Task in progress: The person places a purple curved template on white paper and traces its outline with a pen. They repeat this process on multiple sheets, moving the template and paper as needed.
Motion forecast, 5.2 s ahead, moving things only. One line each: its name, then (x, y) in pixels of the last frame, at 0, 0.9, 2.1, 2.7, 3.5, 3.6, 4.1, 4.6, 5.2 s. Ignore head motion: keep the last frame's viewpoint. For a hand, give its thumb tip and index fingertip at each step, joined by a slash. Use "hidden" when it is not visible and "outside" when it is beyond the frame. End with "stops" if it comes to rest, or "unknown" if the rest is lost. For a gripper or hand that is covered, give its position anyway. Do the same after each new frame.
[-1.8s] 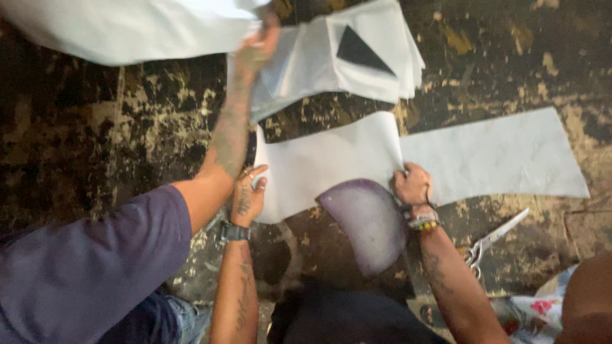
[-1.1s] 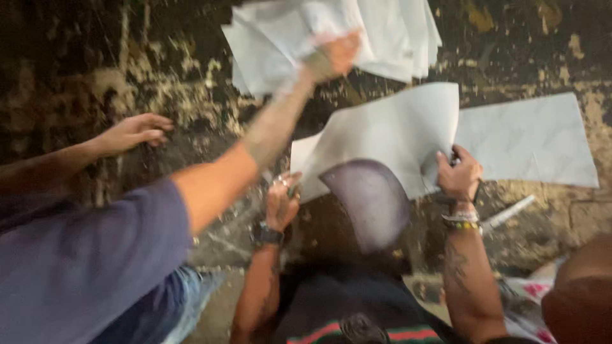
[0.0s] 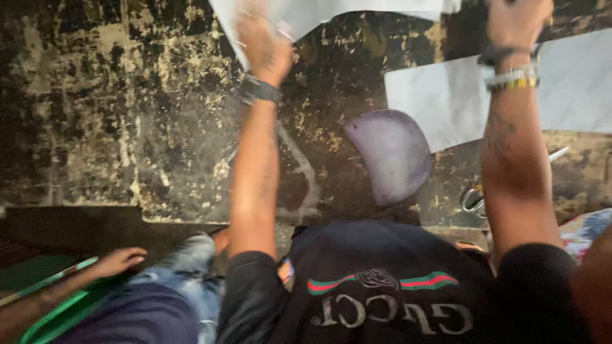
purple curved template: (392, 153) (392, 153) (392, 153) (392, 153) (392, 153) (392, 153) (392, 153) (392, 153) (402, 169)
white paper sheet: (349, 5) outside outside outside hidden hidden hidden hidden hidden
white paper sheet: (481, 96) (515, 99) (398, 150) (259, 160) outside stops
white pen: hidden hidden hidden hidden (420, 127) (419, 153) (400, 150) (383, 154) (452, 123)
left hand: (282, 30)/(266, 12) (399, 108)/(392, 85) (405, 125)/(409, 116) (191, 136)/(190, 118) (231, 58)/(221, 50) (255, 91)/(253, 87) (372, 157)/(378, 157) (377, 179)/(378, 189) (377, 159)/(360, 128)

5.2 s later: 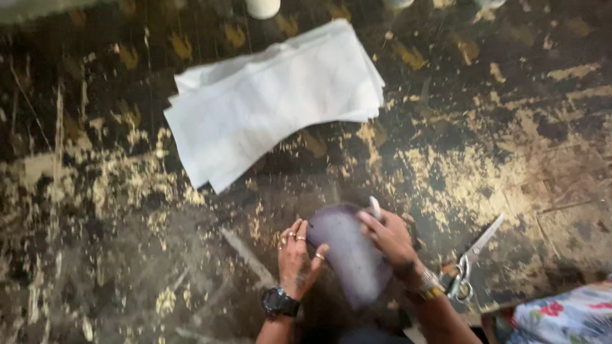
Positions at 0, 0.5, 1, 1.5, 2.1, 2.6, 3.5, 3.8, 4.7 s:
purple curved template: (351, 252) (354, 249) (321, 222) (305, 245) (307, 241) (304, 244) (341, 219) (345, 215) (374, 196)
white paper sheet: (277, 100) (277, 100) (277, 100) (277, 100) (277, 100) (277, 100) (277, 100) (273, 97) (223, 256)
white pen: (376, 208) (393, 237) (385, 230) hidden hidden (384, 225) (390, 217) (394, 215) (430, 201)
metal scissors: (471, 257) (471, 257) (471, 257) (469, 246) (398, 219) (378, 218) (365, 246) stops
left hand: (327, 247)/(307, 223) (323, 236)/(310, 224) (280, 243)/(270, 241) (263, 265)/(257, 263) (264, 264)/(259, 262) (261, 267)/(259, 264) (220, 185)/(206, 190) (227, 181)/(218, 183) (131, 337)/(133, 334)
right hand: (365, 218)/(360, 224) (383, 244)/(388, 240) (368, 239)/(368, 233) (432, 243)/(469, 237) (398, 231)/(406, 228) (370, 228)/(372, 233) (371, 222)/(370, 224) (376, 220)/(375, 223) (407, 203)/(400, 190)

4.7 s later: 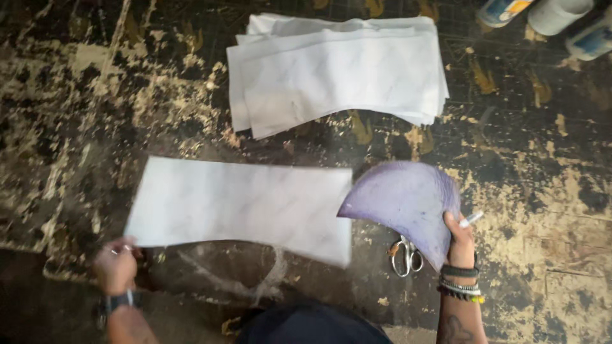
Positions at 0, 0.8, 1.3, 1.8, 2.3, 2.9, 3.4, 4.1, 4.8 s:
purple curved template: (405, 201) (218, 210) (263, 218) (280, 226) (281, 236) (277, 237) (277, 241) (292, 243) (284, 241)
white paper sheet: (244, 204) (213, 222) (225, 224) stops
white pen: (469, 221) (343, 227) (342, 226) (337, 227) (342, 241) (342, 246) (343, 248) (404, 240) (387, 244)
left hand: (134, 244)/(137, 242) (234, 248)/(209, 235) (285, 255)/(270, 231) (294, 256)/(265, 235) (294, 256)/(265, 234) (307, 267)/(287, 239) (309, 270)/(292, 240) (271, 258)/(250, 241) (315, 261)/(297, 233)
right hand: (446, 214)/(440, 201) (330, 233)/(335, 229) (329, 233)/(339, 231) (326, 243)/(338, 229) (328, 258)/(339, 236) (328, 266)/(337, 235) (330, 267)/(339, 237) (398, 233)/(391, 228) (374, 240)/(373, 229)

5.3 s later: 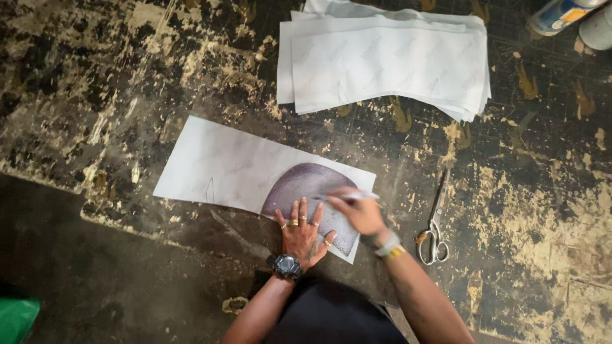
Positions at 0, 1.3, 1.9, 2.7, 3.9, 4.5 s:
white pen: (349, 196) (309, 165) (382, 194) (332, 242) (317, 231) (382, 246)
left hand: (333, 233)/(320, 203) (342, 234)/(326, 203) (343, 231)/(327, 199) (308, 207)/(331, 194) (301, 207)/(331, 202) (307, 201)/(330, 199)
right hand: (333, 201)/(329, 195) (298, 175)/(293, 174) (367, 189)/(370, 187) (319, 245)/(317, 240) (304, 233)/(301, 228) (365, 250)/(365, 249)

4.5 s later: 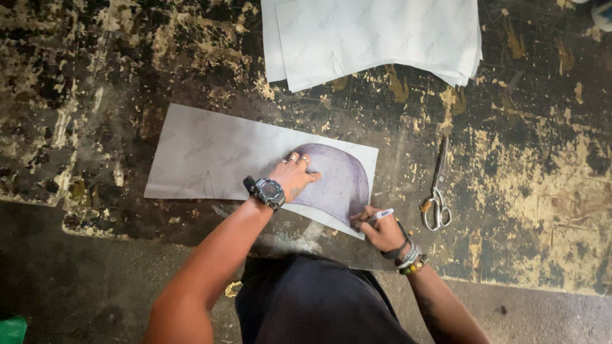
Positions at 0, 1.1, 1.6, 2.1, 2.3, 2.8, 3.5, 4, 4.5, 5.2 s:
purple curved template: (325, 182) (325, 182) (325, 182) (325, 182) (325, 182) (325, 182) (217, 171) (206, 172) (211, 174) (213, 172)
white pen: (376, 217) (381, 214) (370, 153) (322, 149) (305, 158) (296, 194) (325, 190) (285, 183) (292, 184) (291, 185)
left hand: (297, 180)/(320, 175) (290, 198)/(319, 174) (296, 208)/(319, 175) (327, 207)/(322, 180) (329, 209)/(321, 183) (334, 215)/(320, 189) (252, 189)/(227, 167) stops
right hand: (360, 223)/(359, 222) (369, 220)/(371, 222) (364, 165)/(367, 162) (318, 154)/(320, 148) (301, 163)/(301, 155) (282, 201)/(276, 197) (313, 195)/(311, 178) (274, 203)/(270, 174) (278, 204)/(276, 173) (279, 201)/(275, 176)

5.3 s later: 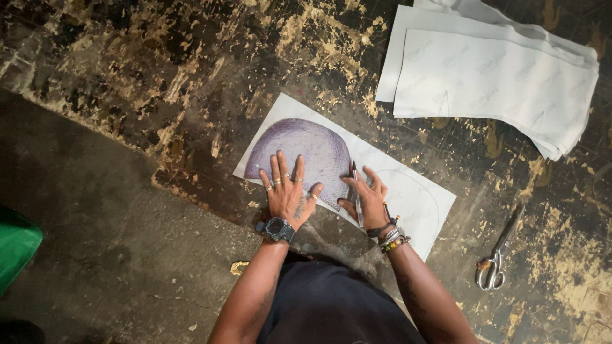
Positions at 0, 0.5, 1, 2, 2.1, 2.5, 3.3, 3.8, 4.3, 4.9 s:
white pen: (357, 193) (357, 193) (356, 194) (291, 157) (282, 152) (271, 151) (342, 117) (368, 202) (327, 194) (283, 191)
left hand: (321, 186)/(299, 155) (320, 185)/(299, 155) (320, 186)/(300, 155) (328, 197)/(306, 169) (328, 193)/(307, 164) (329, 200)/(308, 165) (334, 195)/(307, 157) (329, 196)/(303, 157) (287, 169)/(304, 152) (277, 172)/(303, 158)
right hand: (338, 204)/(344, 179) (337, 203)/(344, 179) (336, 204)/(344, 179) (279, 167)/(271, 159) (267, 169)/(261, 163) (257, 171)/(257, 171) (331, 122)/(328, 118) (354, 196)/(356, 193) (308, 200)/(300, 197) (266, 195)/(260, 188)

